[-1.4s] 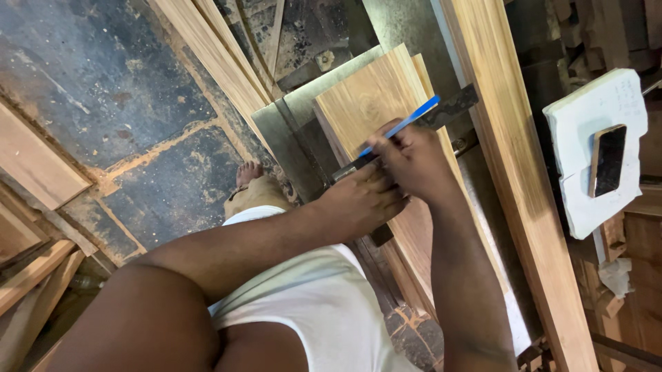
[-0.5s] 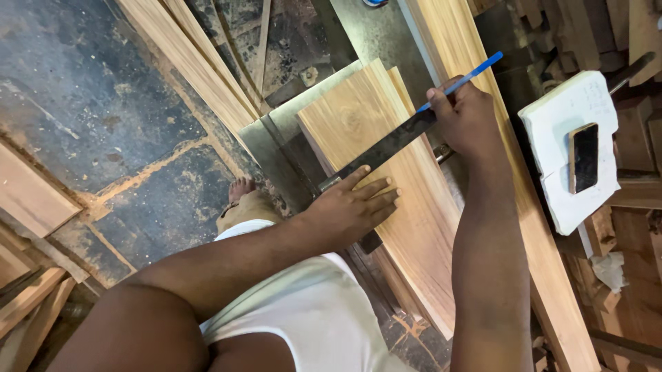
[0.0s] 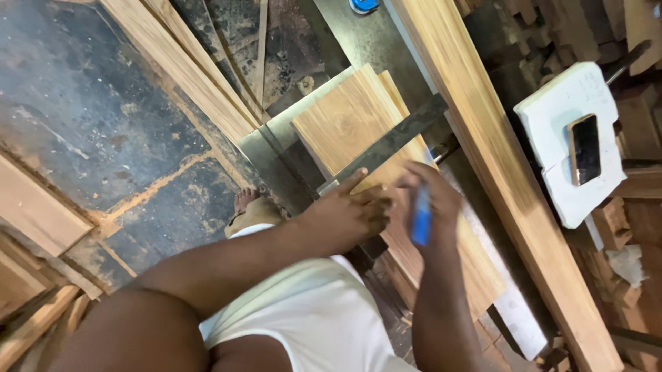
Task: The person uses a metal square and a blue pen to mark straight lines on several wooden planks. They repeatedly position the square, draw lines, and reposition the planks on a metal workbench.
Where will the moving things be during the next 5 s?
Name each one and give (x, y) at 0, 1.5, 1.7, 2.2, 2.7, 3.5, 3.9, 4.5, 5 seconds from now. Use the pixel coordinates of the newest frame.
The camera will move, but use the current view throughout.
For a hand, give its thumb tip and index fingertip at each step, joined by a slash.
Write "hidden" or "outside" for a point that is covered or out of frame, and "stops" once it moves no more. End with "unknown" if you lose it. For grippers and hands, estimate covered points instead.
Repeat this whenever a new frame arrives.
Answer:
metal try square: (378, 153) (340, 129) (343, 127) (347, 130) (345, 139) (393, 267) (454, 292) (402, 262) (434, 327)
blue pen: (422, 210) (364, 237) (364, 238) (338, 126) (426, 62) (406, 298) (411, 295) (416, 292) (412, 358)
pinkish wooden plank with a knot: (398, 191) (398, 191) (398, 191) (398, 191) (398, 191) (398, 191) (401, 187) (295, 148) (361, 180)
left hand: (371, 230)/(387, 220) (345, 203)/(360, 179) (346, 205)/(361, 181) (343, 209)/(352, 196) (342, 211)/(362, 188) (381, 256)/(423, 238) (299, 103)/(291, 56) (203, 80)/(195, 64) (290, 122)/(284, 93)
right hand: (406, 177)/(404, 163) (340, 226)/(356, 218) (341, 230)/(357, 219) (313, 144)/(316, 144) (392, 74)/(400, 77) (376, 285)/(408, 274) (445, 281)/(462, 284) (403, 281)/(423, 277) (421, 331)/(414, 337)

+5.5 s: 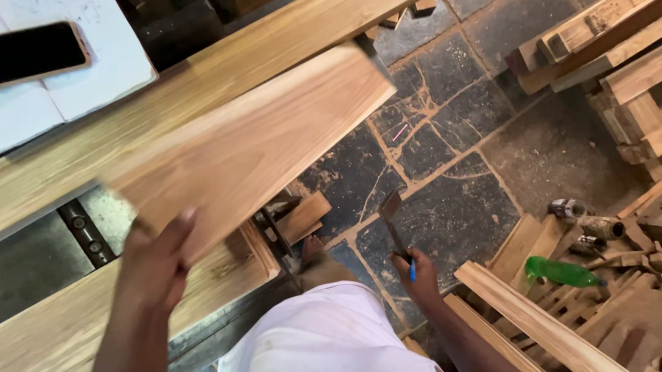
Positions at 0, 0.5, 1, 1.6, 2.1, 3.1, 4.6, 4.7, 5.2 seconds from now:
metal try square: (393, 229) (393, 236) (380, 226) (213, 265) (178, 245) (207, 206) (204, 203) stops
blue pen: (413, 269) (415, 272) (410, 265) (268, 206) (282, 165) (278, 176) (251, 174) (258, 169) (259, 177)
pinkish wooden plank with a knot: (253, 150) (334, 87) (319, 70) stops
yellowish streaked wooden plank: (88, 320) (88, 320) (88, 320) (88, 320) (120, 252) (116, 252) stops
left hand: (188, 215)/(177, 195) (258, 131)/(243, 132) (246, 193)/(228, 164) (197, 354)/(198, 341) (188, 312)/(197, 281) (217, 251)/(214, 221) stops
right hand: (394, 257)/(397, 263) (395, 260)/(400, 266) (393, 256)/(398, 255) (239, 206)/(238, 202) (267, 158)/(261, 140) (259, 168)/(261, 151) (235, 173)/(228, 164) (244, 166)/(235, 155) (246, 174)/(238, 165)

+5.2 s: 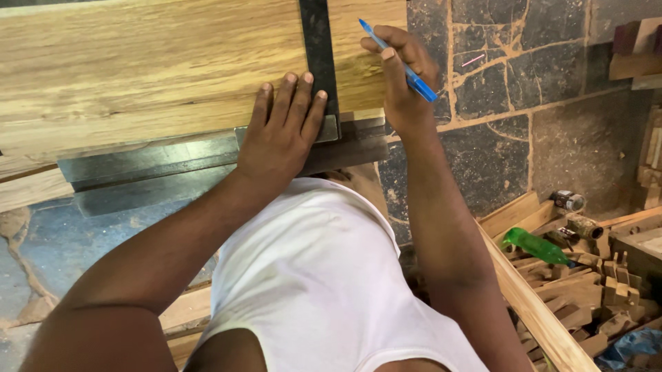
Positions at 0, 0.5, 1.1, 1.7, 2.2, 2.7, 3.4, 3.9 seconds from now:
blue pen: (397, 60) (385, 135) (376, 143) (373, 144) (383, 149) (358, 28) (368, 112) outside
left hand: (309, 127)/(319, 91) (308, 126)/(320, 92) (310, 127)/(320, 93) (311, 127)/(321, 93) (311, 129)/(321, 94) (310, 133)/(319, 96) (308, 135)/(316, 94) (303, 141)/(313, 100)
right hand: (389, 49)/(380, 33) (378, 130)/(367, 107) (363, 138)/(355, 119) (364, 139)/(356, 120) (369, 144)/(354, 132) (346, 25)/outside (357, 102)/(343, 92) outside

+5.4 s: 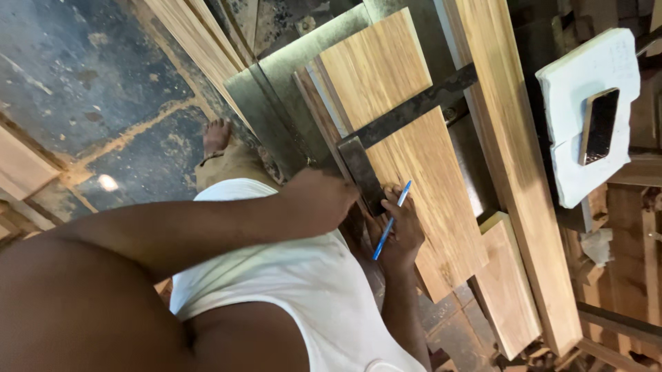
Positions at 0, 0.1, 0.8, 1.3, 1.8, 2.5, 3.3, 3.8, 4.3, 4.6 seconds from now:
metal try square: (393, 120) (395, 122) (398, 120) (398, 119) (398, 117) (397, 114) (382, 117) (386, 114) (389, 114) (374, 121)
blue pen: (392, 220) (392, 225) (393, 227) (391, 226) (392, 227) (455, 201) (396, 99) (460, 50) (469, 49) (376, 114)
left hand: (343, 207)/(341, 202) (362, 206)/(370, 193) (382, 184)/(402, 159) (381, 185)/(401, 157) (382, 183)/(401, 157) (381, 180)/(401, 156) (374, 181)/(393, 158) (371, 179)/(394, 153) (370, 181)/(394, 154) (372, 181)/(390, 158)
right hand: (367, 214)/(385, 202) (369, 214)/(386, 203) (366, 216)/(385, 208) (363, 215)/(384, 208) (366, 214)/(384, 207) (445, 192)/(445, 173) (368, 112)/(371, 115) (432, 66)/(433, 76) (439, 56)/(444, 65) (383, 107)/(387, 102)

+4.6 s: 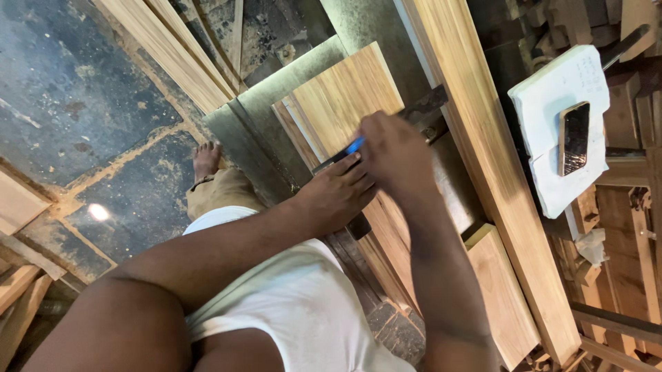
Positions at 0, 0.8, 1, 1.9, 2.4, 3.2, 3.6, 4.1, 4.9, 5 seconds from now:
metal try square: (357, 148) (381, 169) (386, 248) (423, 222) (411, 307) (393, 326) (412, 313) (415, 217) (435, 223) (435, 222)
blue pen: (358, 144) (426, 233) (410, 281) (411, 266) (391, 347) (372, 361) (434, 327) (443, 274) (434, 271) (436, 271)
yellowish streaked wooden plank: (381, 191) (381, 191) (381, 191) (342, 122) (355, 19) (436, 191) (454, 202) (413, 169) (390, 158) (390, 157)
left hand: (357, 206)/(373, 183) (344, 232)/(378, 228) (385, 259)/(410, 241) (246, 29)/(251, 21) outside (407, 224)/(434, 218) (411, 276)/(442, 287) (368, 232)/(393, 237) (395, 242)/(416, 237) (395, 243)/(416, 238)
right hand: (364, 137)/(369, 132) (400, 226)/(418, 206) (377, 276)/(406, 264) (404, 243)/(402, 244) (393, 319)/(394, 320) (374, 335)/(371, 341) (423, 314)/(435, 319) (443, 258)/(455, 258) (437, 257)/(448, 256) (438, 258)/(448, 256)

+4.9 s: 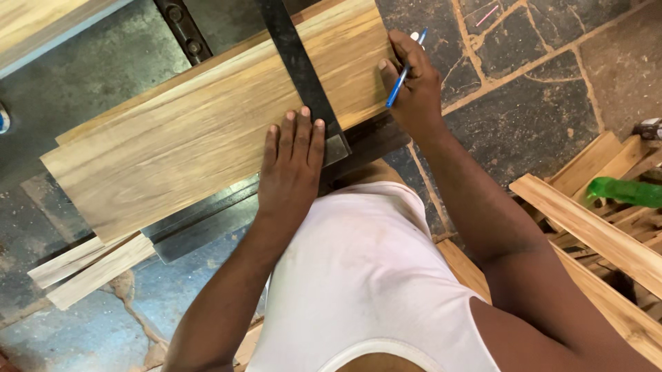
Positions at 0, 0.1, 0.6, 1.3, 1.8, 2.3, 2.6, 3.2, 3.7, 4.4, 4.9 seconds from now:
blue pen: (407, 69) (406, 68) (407, 71) (386, 151) (350, 88) (336, 44) (350, 84) (376, 149) (331, 37) (369, 38) (366, 43)
right hand: (383, 63)/(391, 35) (383, 63)/(390, 35) (380, 63)/(389, 38) (374, 149)/(362, 142) (334, 87)/(325, 62) (319, 46)/(306, 32) (331, 85)/(321, 72) (359, 147)/(344, 134) (316, 47)/(325, 56) (365, 39)/(357, 20) (355, 38)/(351, 18)

